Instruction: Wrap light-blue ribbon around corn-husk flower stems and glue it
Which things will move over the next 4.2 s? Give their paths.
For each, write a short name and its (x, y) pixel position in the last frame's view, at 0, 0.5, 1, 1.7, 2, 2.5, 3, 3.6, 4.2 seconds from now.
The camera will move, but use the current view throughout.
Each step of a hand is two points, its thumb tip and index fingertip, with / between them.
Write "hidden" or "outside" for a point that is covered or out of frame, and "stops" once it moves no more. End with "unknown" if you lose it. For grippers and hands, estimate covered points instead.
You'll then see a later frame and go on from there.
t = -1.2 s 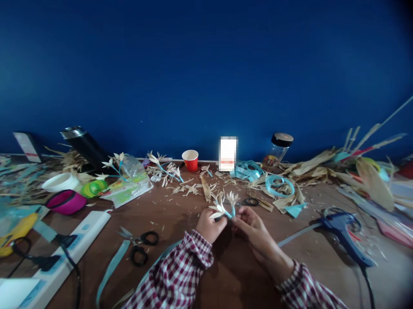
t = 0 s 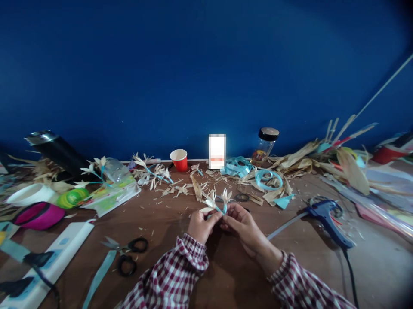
long light-blue ribbon: (165, 255) (167, 256) (166, 256) (170, 253) (170, 253) (173, 251) (172, 254) (217, 239) (221, 236)
left hand: (223, 211)/(222, 216) (223, 212)/(220, 215) (220, 212)/(219, 217) (221, 213)/(220, 219) (221, 215)/(220, 219) (222, 219)/(223, 219) (227, 230)/(229, 218) (219, 216)/(221, 218) (222, 216)/(224, 219)
right hand: (223, 216)/(226, 211) (223, 215)/(226, 211) (222, 215)/(226, 211) (223, 215)/(229, 215) (223, 215)/(228, 214) (226, 215)/(220, 211) (227, 216)/(222, 214) (223, 221)/(230, 219) (222, 218)/(224, 220)

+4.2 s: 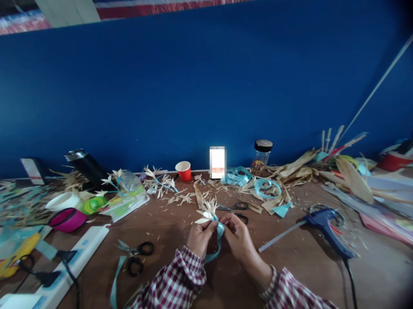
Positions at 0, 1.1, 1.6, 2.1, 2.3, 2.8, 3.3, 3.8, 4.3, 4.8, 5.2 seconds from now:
corn-husk flower sprig with blue-wrapped stem: (210, 213) (201, 211) (189, 204) (189, 203) (203, 205) (206, 210) stops
long light-blue ribbon: (219, 240) (216, 233) (256, 215) (230, 205) (223, 200) (223, 199) (223, 200) (224, 200) (228, 199) stops
left hand: (219, 222)/(222, 225) (212, 217)/(215, 223) (194, 205)/(195, 216) (196, 207)/(196, 220) (209, 212)/(212, 221) (212, 217)/(212, 232) (213, 218)/(214, 231) (213, 216)/(213, 229) (214, 219)/(216, 220) (214, 219)/(214, 220) (214, 218)/(211, 219)
right hand: (219, 223)/(222, 226) (226, 226)/(231, 221) (314, 213)/(308, 201) (243, 200)/(241, 194) (217, 211)/(213, 207) (216, 220)/(217, 222) (216, 225)/(214, 224) (218, 222)/(215, 224) (218, 219)/(218, 224) (217, 220)/(215, 222) (216, 220)/(216, 219)

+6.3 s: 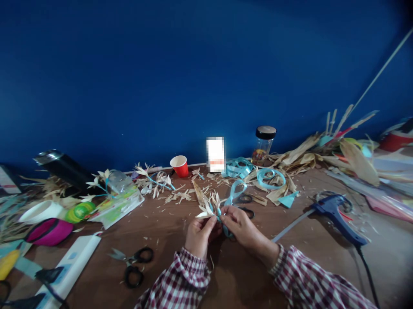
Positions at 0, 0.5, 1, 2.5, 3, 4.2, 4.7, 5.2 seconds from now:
right hand: (219, 216)/(220, 218) (218, 216)/(219, 219) (218, 218)/(219, 219) (225, 208)/(225, 212) (222, 210)/(223, 213) (221, 212)/(222, 214) (222, 212)/(223, 217) (219, 216)/(221, 214)

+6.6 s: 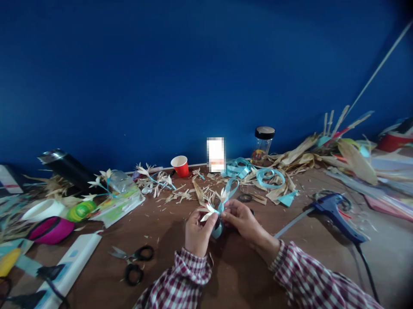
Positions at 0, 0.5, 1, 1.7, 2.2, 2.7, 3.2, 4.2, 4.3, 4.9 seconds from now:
left hand: (216, 212)/(214, 213) (216, 213)/(216, 215) (218, 217)/(218, 218) (209, 210)/(209, 213) (211, 212)/(211, 213) (214, 213)/(213, 213) (218, 216)/(219, 215) (151, 174)/(146, 173) (151, 172)/(146, 171) (163, 180)/(160, 186)
right hand: (222, 213)/(226, 208) (220, 215)/(221, 210) (220, 213)/(221, 213) (218, 216)/(221, 215) (219, 215)/(220, 216) (217, 217)/(219, 216) (219, 216)/(221, 214) (221, 212)/(225, 212) stops

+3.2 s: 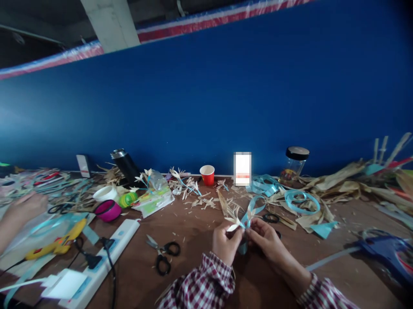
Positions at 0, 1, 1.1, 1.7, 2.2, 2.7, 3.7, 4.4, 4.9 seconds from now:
larger corn-husk flower sprig with blue stem: (188, 184) (188, 184) (188, 184) (186, 183) (188, 175) (195, 176) (193, 178) (191, 182) (192, 185)
left hand: (244, 229)/(245, 228) (186, 178)/(181, 177) (186, 176)/(181, 175) (192, 185)/(189, 190) (193, 187)/(191, 185) (200, 192)/(198, 191) (195, 188)/(192, 187) (192, 188)/(189, 186) (220, 207)/(219, 207)

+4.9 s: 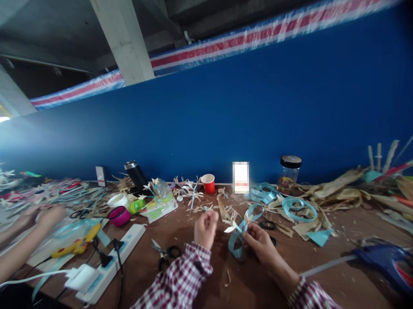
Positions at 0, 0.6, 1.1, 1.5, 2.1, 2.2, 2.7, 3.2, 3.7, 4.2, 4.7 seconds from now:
left hand: (216, 212)/(216, 213) (234, 230)/(238, 229) (237, 231)/(238, 233) (235, 230)/(235, 228) (235, 228)/(233, 226) (235, 228)/(235, 227) (235, 228)/(236, 230) (237, 231)/(236, 231) stops

